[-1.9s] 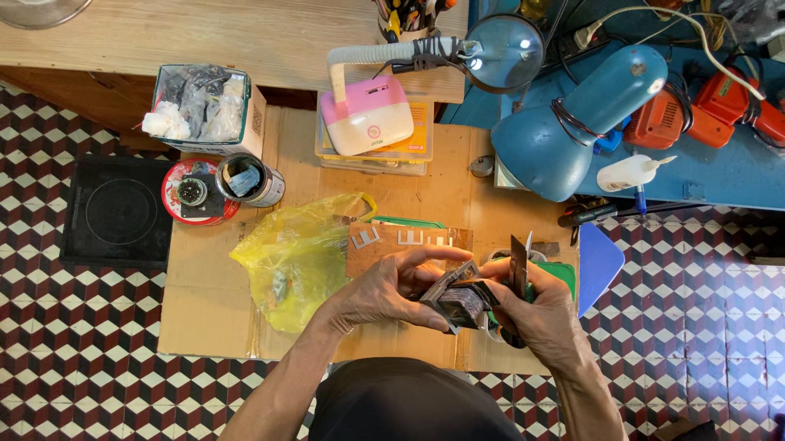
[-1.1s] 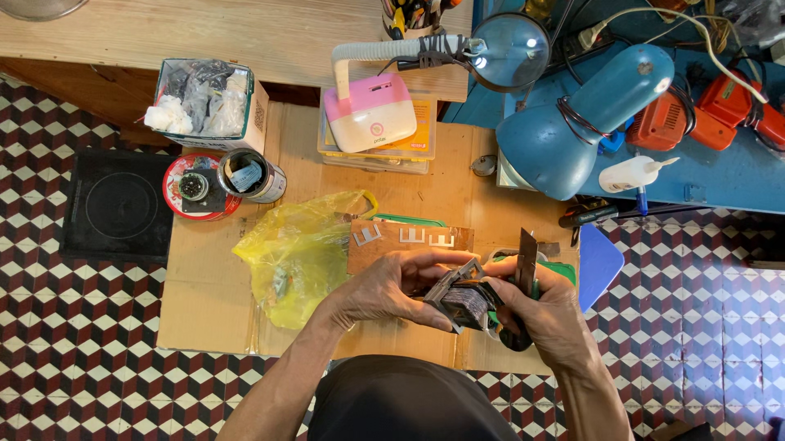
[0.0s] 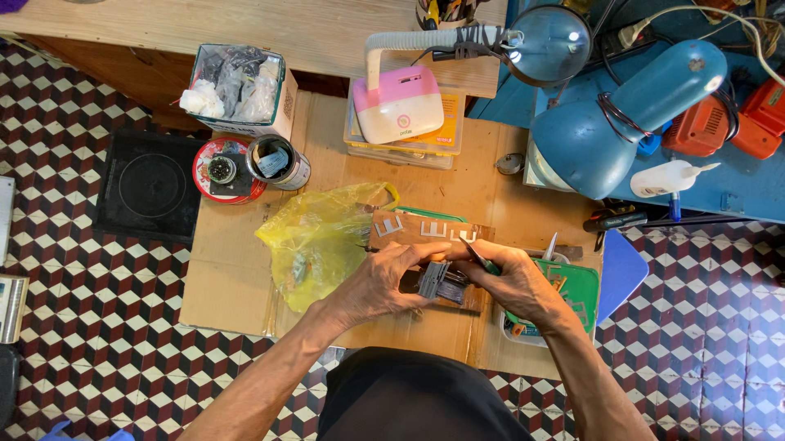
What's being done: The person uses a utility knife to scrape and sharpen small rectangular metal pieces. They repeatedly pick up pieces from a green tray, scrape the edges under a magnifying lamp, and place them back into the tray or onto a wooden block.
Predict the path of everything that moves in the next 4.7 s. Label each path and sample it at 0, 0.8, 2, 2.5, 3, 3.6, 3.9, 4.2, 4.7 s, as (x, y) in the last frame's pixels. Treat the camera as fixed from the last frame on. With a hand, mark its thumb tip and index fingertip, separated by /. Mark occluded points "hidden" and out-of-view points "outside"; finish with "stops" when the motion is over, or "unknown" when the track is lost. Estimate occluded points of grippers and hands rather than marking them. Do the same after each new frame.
small laminated transformer with soldering tip: (443, 283) (443, 264) (414, 249) (434, 250) (451, 259) (457, 260) (464, 267) (458, 265) (422, 240)
green and black utility knife: (487, 263) (498, 283) (462, 325) stops
left hand: (434, 308)/(445, 245) (440, 284)/(441, 243) (424, 263)/(408, 233) (443, 263)/(424, 236) (461, 275)/(456, 237) (473, 279)/(466, 241) (454, 261)/(459, 251) (447, 259)/(449, 249) (414, 243)/(411, 230)
right hand: (460, 270)/(445, 256) (480, 249)/(469, 237) (451, 327)/(460, 313) (470, 279)/(458, 267) (471, 249)/(460, 246) (477, 249)/(463, 248) (479, 248)/(465, 251) (472, 242)/(463, 243) (459, 243)/(450, 237)

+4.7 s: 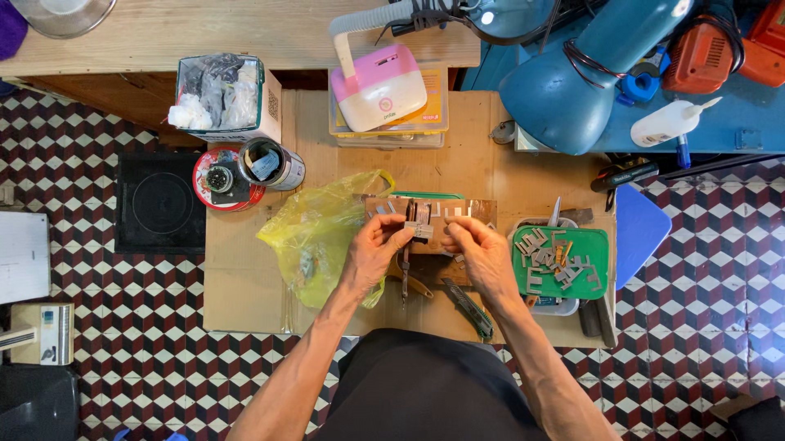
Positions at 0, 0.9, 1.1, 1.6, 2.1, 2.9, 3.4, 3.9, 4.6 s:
left hand: (408, 232)/(405, 219) (410, 234)/(410, 224) (411, 234)/(412, 225) (416, 251)/(409, 222) (426, 250)/(412, 222) (428, 247)/(413, 219) (427, 247)/(413, 220) (425, 248)/(409, 222) (400, 226)/(420, 224)
right hand: (453, 227)/(446, 221) (430, 243)/(428, 222) (432, 244)/(429, 222) (432, 244)/(429, 226) (424, 250)/(429, 235) (423, 249)/(432, 235) (422, 247)/(431, 234) (425, 251)/(433, 235) (442, 256)/(450, 222)

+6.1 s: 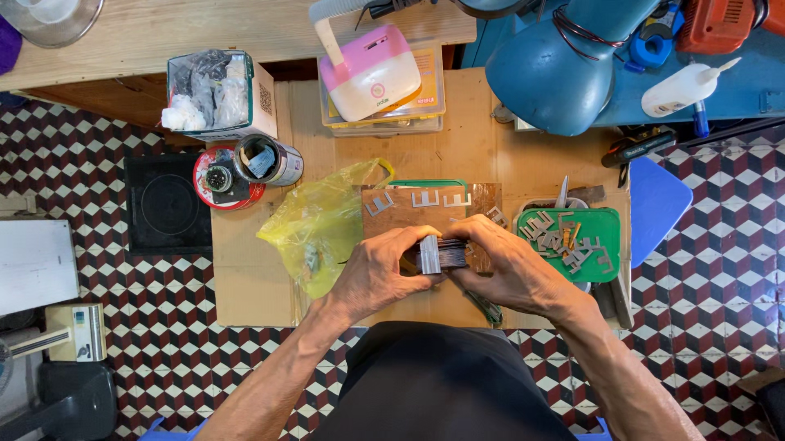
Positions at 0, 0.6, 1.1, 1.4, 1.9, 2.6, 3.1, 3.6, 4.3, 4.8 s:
small laminated transformer with soldering tip: (439, 254) (434, 255) (417, 232) (416, 231) (414, 235) (411, 229) (403, 236) stops
green and black utility knife: (486, 307) (486, 307) (486, 307) (486, 307) (486, 307) (486, 307) (483, 298) (469, 309) (477, 322) (477, 322)
small E-shaped metal plate: hidden hidden hidden hidden hidden hidden hidden hidden (577, 264) (564, 276)
left hand: (437, 281)/(434, 236) (435, 281)/(433, 239) (424, 250)/(411, 213) (422, 249)/(409, 214) (415, 253)/(405, 218) (418, 250)/(402, 211) (377, 240)/(374, 223) (464, 311)/(467, 300) (544, 280)/(519, 265) (557, 293)/(542, 272)
right hand: (453, 275)/(446, 234) (453, 275)/(445, 237) (435, 248)/(435, 226) (423, 250)/(424, 230) (417, 258)/(420, 234) (503, 205)/(502, 193) (508, 309)/(499, 315) (548, 283)/(558, 279) (577, 276)/(589, 259) (589, 296)/(580, 277)

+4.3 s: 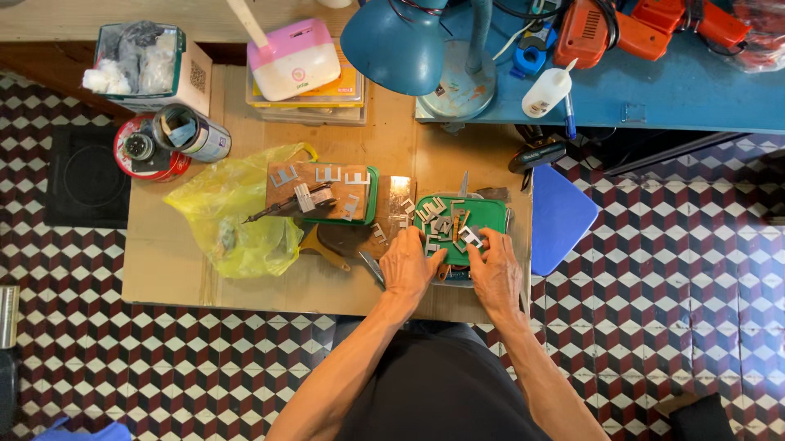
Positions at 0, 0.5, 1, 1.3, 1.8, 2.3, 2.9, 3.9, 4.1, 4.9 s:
green and black utility knife: (373, 267) (373, 267) (373, 267) (373, 267) (373, 267) (385, 292) (336, 199) (341, 201) (344, 199) (417, 199)
small E-shaped metal plate: (470, 238) (442, 236) (368, 215) (335, 212) (344, 208) (335, 183) (339, 177) (339, 176) (339, 171) (324, 163)
left hand: (442, 253)/(421, 238) (437, 252)/(427, 234) (373, 230)/(372, 204) (337, 228)/(338, 203) (330, 212)/(322, 200) (332, 196)/(341, 181) (336, 189)/(343, 171) (332, 187)/(339, 167) (331, 184)/(336, 161) (326, 174)/(331, 157)
right hand: (469, 249)/(481, 234) (457, 250)/(455, 237) (372, 230)/(376, 215) (333, 226)/(342, 211) (377, 231)/(372, 226) (386, 305)/(397, 289) (336, 205)/(361, 177) (333, 205)/(361, 182) (335, 203)/(360, 184) (405, 202)/(426, 189)

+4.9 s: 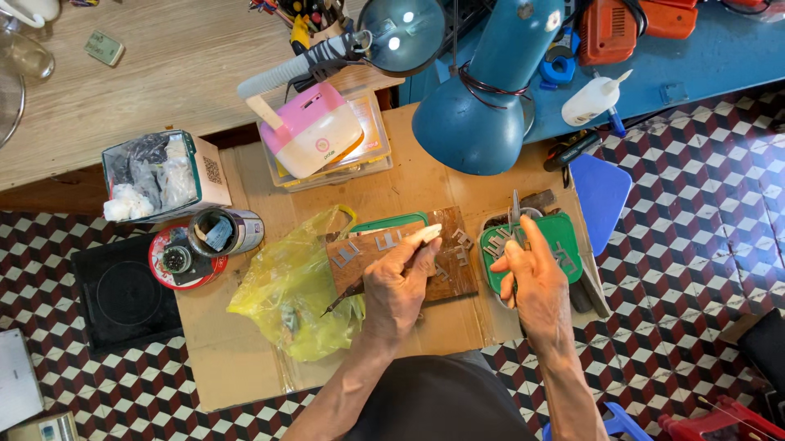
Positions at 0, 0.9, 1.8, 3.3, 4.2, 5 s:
green and black utility knife: (519, 239) (475, 277) (477, 263) (480, 257) (472, 254) (481, 256)
small E-shaped metal plate: (429, 233) (448, 210) (451, 192) (443, 188) (445, 200) (443, 196)
left hand: (436, 245)/(433, 225) (448, 229)/(443, 199) (446, 208)/(443, 181) (430, 188)/(441, 172) (441, 210)/(449, 190) (443, 214)/(443, 188)
right hand: (513, 247)/(519, 223) (477, 231)/(453, 206) (477, 217)/(452, 193) (475, 213)/(455, 191) (462, 210)/(444, 192) (474, 212)/(450, 193)

